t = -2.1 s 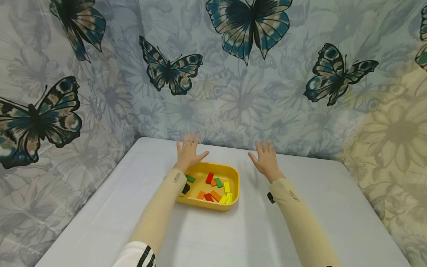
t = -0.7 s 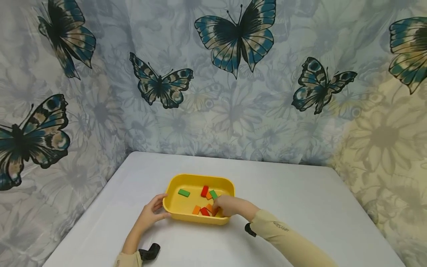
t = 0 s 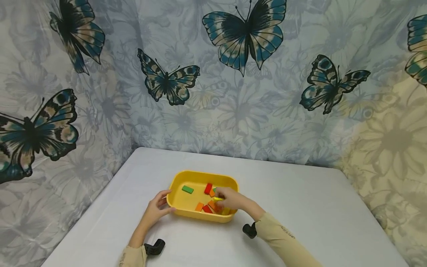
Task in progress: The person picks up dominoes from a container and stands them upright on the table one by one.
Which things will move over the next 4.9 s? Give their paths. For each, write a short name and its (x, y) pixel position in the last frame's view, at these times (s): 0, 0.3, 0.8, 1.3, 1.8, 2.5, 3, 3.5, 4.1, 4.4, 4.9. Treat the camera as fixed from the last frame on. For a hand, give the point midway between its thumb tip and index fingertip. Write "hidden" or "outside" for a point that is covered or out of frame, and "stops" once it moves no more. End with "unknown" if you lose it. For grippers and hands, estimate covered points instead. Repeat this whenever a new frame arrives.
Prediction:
yellow domino: (218, 199) (226, 186) (234, 184) (249, 184) (251, 187) stops
right hand: (222, 202) (227, 184) (237, 183) (254, 186) (256, 189) (256, 190) (255, 172) (234, 170) (222, 182) (218, 190) (218, 202)

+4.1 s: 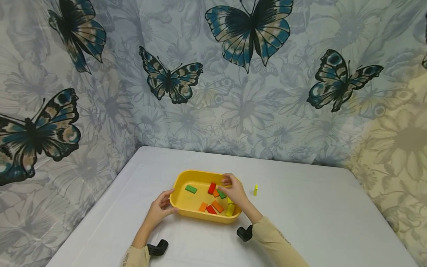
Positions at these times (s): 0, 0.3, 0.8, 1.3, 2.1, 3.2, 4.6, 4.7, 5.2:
orange domino: (218, 207) (218, 207) (219, 207) (218, 205) (215, 198) (235, 185) (265, 184) (264, 186) (264, 190)
right hand: (225, 182) (222, 190) (222, 203) (222, 205) (221, 202) (240, 184) (271, 184) (271, 185) (271, 190)

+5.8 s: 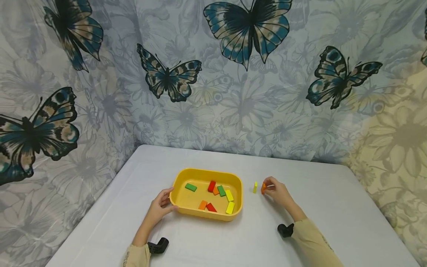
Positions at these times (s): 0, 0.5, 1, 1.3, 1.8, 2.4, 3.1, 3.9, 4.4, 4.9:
yellow domino: (230, 208) (230, 208) (230, 208) (230, 208) (230, 208) (230, 208) (230, 208) (226, 209) (220, 198) (220, 195)
right hand: (270, 188) (270, 188) (269, 188) (269, 188) (270, 187) (252, 181) (232, 202) (233, 210) (225, 202) (225, 198)

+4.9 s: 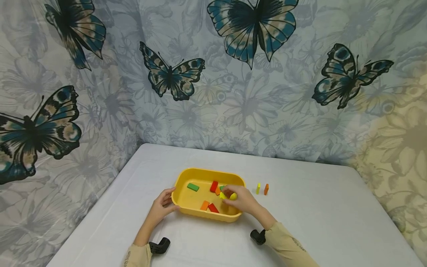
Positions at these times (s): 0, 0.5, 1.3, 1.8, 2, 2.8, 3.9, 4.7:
yellow domino: (223, 196) (224, 191) (240, 186) (258, 181) (263, 182) (275, 190) stops
right hand: (227, 199) (230, 193) (246, 188) (263, 183) (269, 183) (283, 190) (282, 191) (286, 177)

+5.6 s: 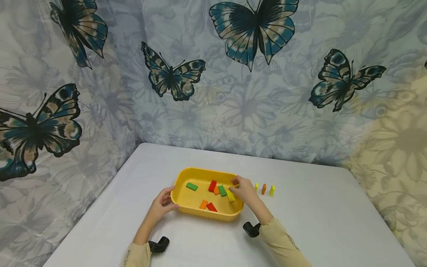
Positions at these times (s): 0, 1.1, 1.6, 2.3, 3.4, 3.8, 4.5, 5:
yellow domino: (231, 196) (221, 192) (227, 187) (231, 186) (281, 192) stops
right hand: (236, 187) (226, 192) (233, 187) (237, 185) (289, 190) stops

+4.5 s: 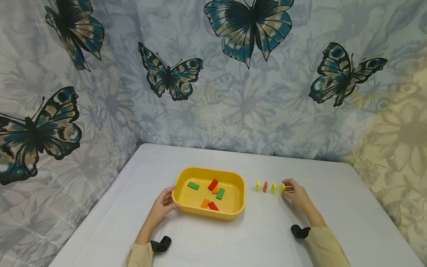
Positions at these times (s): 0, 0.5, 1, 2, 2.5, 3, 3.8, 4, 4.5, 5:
orange domino: (205, 203) (205, 203) (205, 203) (206, 205) (205, 195) (215, 189) (259, 186) (262, 185) (282, 183) (290, 185)
right hand: (289, 188) (287, 188) (273, 174) (211, 207) (211, 197) (221, 192) (264, 184) (268, 183) (288, 182) (296, 183)

